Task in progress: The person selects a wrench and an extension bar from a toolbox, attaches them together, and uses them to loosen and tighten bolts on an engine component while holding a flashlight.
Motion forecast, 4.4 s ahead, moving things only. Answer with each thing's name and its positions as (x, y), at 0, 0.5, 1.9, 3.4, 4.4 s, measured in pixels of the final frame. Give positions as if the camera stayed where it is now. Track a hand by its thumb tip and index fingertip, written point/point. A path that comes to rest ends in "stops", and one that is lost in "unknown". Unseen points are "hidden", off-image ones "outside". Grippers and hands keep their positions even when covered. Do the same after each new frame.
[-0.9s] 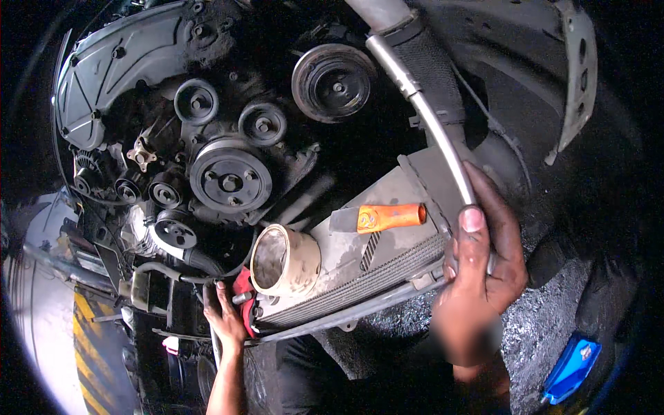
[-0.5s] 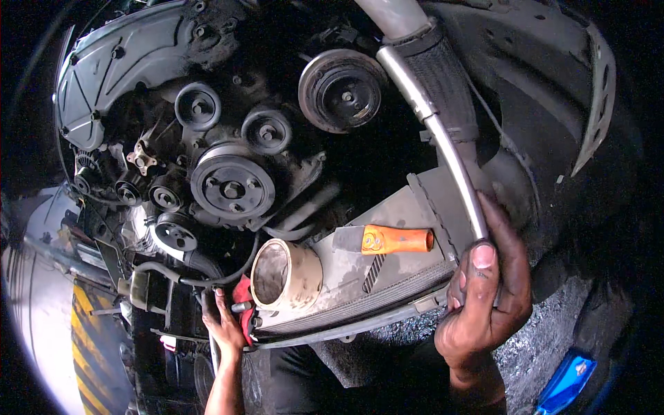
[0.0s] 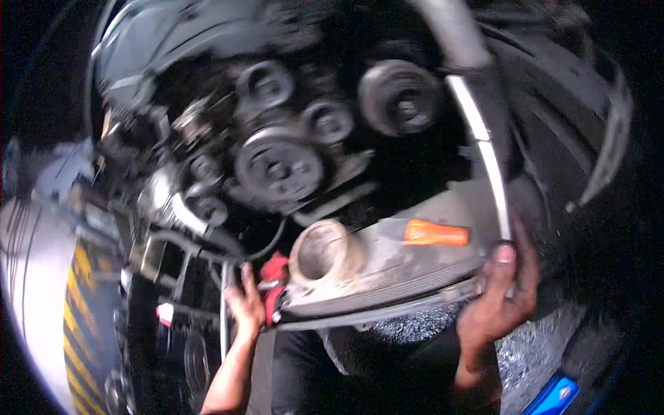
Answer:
silver socket wrench with extension: (492, 171) (454, 156) (441, 150) (406, 149) (398, 156)
work lamp with orange handle: hidden (94, 115) (109, 74) (290, 185) (279, 142)
left hand: (248, 267)/(245, 263) (245, 264)/(242, 253) (112, 109)/(110, 116) (191, 217)/(173, 188) (190, 200)/(179, 174)
right hand: (508, 248)/(517, 215) (450, 214)/(466, 186) (437, 210)/(455, 183) (404, 233)/(426, 199) (397, 231)/(416, 187)

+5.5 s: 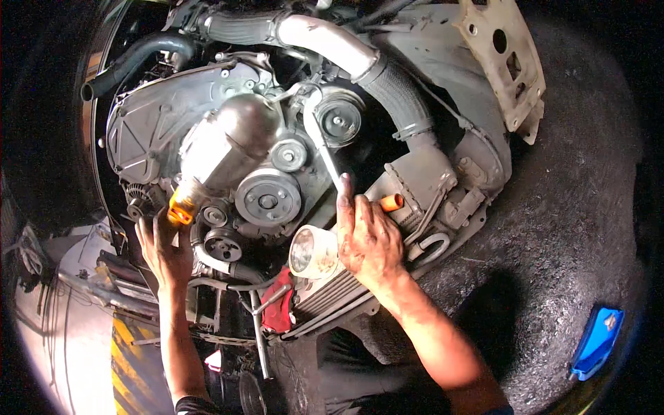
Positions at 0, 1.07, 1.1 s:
silver socket wrench with extension: (326, 157) (272, 96) (272, 97)
work lamp with orange handle: (219, 155) (252, 281) (253, 285)
left hand: (180, 225)/(163, 204) (208, 315)/(189, 302) (210, 316)/(192, 304)
right hand: (350, 217)/(349, 178) (275, 103)/(291, 95) (272, 99)/(289, 91)

